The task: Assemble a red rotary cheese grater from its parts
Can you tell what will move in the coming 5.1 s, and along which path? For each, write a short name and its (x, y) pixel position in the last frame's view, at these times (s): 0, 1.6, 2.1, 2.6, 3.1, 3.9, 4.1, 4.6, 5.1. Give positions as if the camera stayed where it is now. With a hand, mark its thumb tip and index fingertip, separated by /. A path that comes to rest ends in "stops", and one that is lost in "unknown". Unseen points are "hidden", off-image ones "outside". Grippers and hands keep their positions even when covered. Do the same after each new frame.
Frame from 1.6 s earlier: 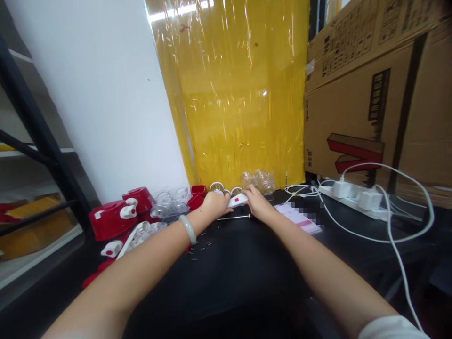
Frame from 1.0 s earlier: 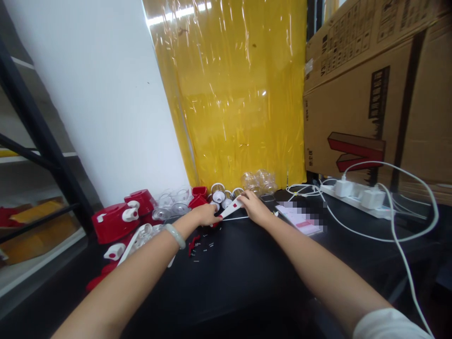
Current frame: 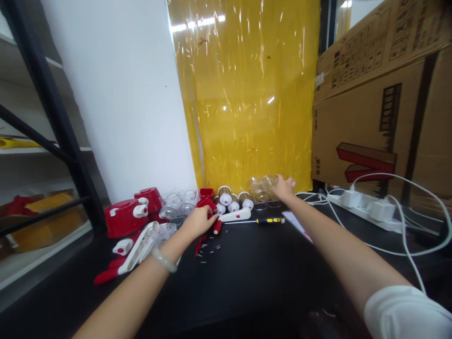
white crank handle with red grip: (232, 217) (221, 220) stops
clear plastic grater housing: (261, 189) (236, 218) (234, 223) stops
small clear plastic cover: (167, 232) hidden (168, 236) (169, 236) (166, 227) (207, 175) (205, 170) (219, 172) (219, 184)
right hand: (273, 188)/(276, 179) (232, 215)/(244, 213) (230, 218)/(244, 215) (233, 213)/(241, 206) (236, 210)/(242, 201) (218, 170)/(216, 166) (222, 178)/(219, 168) (228, 172)/(229, 172) (228, 181)/(227, 181)

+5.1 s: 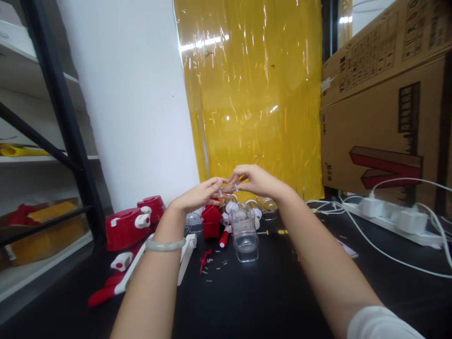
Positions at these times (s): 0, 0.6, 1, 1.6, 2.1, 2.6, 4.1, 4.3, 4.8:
small clear plastic cover: (227, 190) (234, 197) (236, 202) (239, 207) (241, 210) stops
left hand: (225, 181)/(231, 184) (235, 200)/(239, 193) (237, 207)/(237, 206) (242, 210)/(239, 210) (242, 214)/(240, 212) (241, 220)/(239, 216) stops
right hand: (235, 187)/(235, 188) (242, 205)/(229, 189) (238, 211)/(231, 192) (244, 221)/(233, 198) (247, 225)/(235, 201) (248, 228)/(234, 203) (245, 228)/(236, 206) stops

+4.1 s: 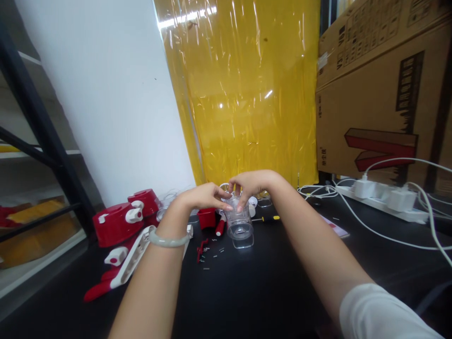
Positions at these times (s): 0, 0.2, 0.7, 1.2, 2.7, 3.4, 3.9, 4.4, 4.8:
black and yellow screwdriver: (261, 219) (261, 219) (261, 219) (261, 219) (262, 219) (264, 203) (277, 190) (298, 192) (280, 184)
left hand: (231, 211)/(233, 203) (231, 211)/(232, 203) (232, 211)/(233, 203) (230, 211)/(233, 203) (224, 232)/(224, 232) (232, 230)/(230, 230) (230, 232)/(229, 232) (225, 226)/(226, 220) (215, 200)/(213, 203)
right hand: (239, 216)/(229, 195) (239, 216)/(229, 196) (238, 213)/(229, 197) (238, 213)/(230, 197) (280, 223)/(270, 213) (269, 207)/(269, 203) (287, 169)/(292, 174) (312, 164)/(310, 170) (302, 156)/(298, 168)

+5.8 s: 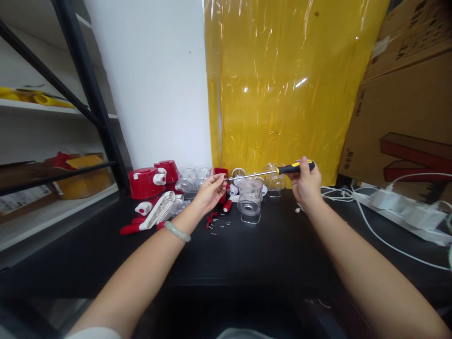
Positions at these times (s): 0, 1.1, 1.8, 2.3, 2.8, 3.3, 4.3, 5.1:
clear plastic grater housing: (249, 201) (249, 201) (249, 201) (249, 201) (251, 197) (247, 197) (244, 191) (245, 193)
black and yellow screwdriver: (273, 172) (271, 172) (272, 172) (281, 166) (293, 161) (293, 164) (300, 169) (298, 171)
small metal screw: (228, 179) (227, 178) (228, 178) (234, 167) (250, 156) (248, 162) (255, 178) (254, 183)
left hand: (226, 176)/(223, 176) (226, 179)/(220, 174) (225, 179)/(221, 176) (228, 175)/(227, 178) (258, 217)/(251, 187) (249, 208)/(240, 185) (237, 203)/(254, 190) (239, 205)/(257, 193)
right hand: (304, 156)/(302, 164) (300, 159)/(301, 163) (303, 160)/(305, 163) (318, 153)/(315, 162) (332, 154)/(326, 166) (329, 155)/(325, 165) (336, 154)/(330, 162) (334, 154)/(330, 161)

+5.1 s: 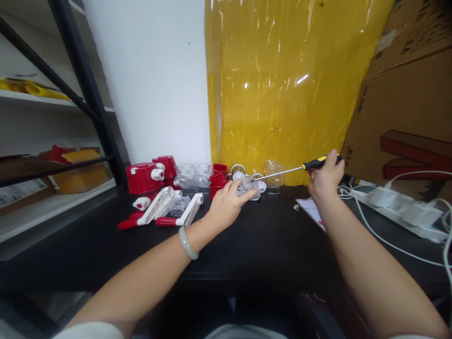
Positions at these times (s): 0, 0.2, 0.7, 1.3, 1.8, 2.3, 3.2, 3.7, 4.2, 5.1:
clear plastic grater housing: (244, 190) (245, 190) (245, 192) (242, 199) (239, 205) (235, 206) stops
small clear plastic cover: (246, 184) (247, 184) (248, 186) (240, 192) (235, 197) stops
black and yellow screwdriver: (298, 169) (297, 168) (298, 170) (294, 172) (280, 179) (277, 179) (276, 184) stops
left hand: (237, 201)/(256, 190) (237, 202)/(257, 190) (240, 204)/(260, 192) (240, 212)/(243, 184) (235, 214)/(241, 189) (231, 210)/(241, 188) (235, 200)/(236, 184) (238, 199)/(238, 184) stops
right hand: (335, 151)/(330, 158) (333, 151)/(329, 158) (333, 150)/(329, 158) (339, 153)/(322, 159) (312, 163)/(312, 165) (311, 168)/(302, 169) (306, 173)/(301, 175) (306, 176)/(304, 175) (310, 170)/(304, 177) (311, 171)/(304, 176)

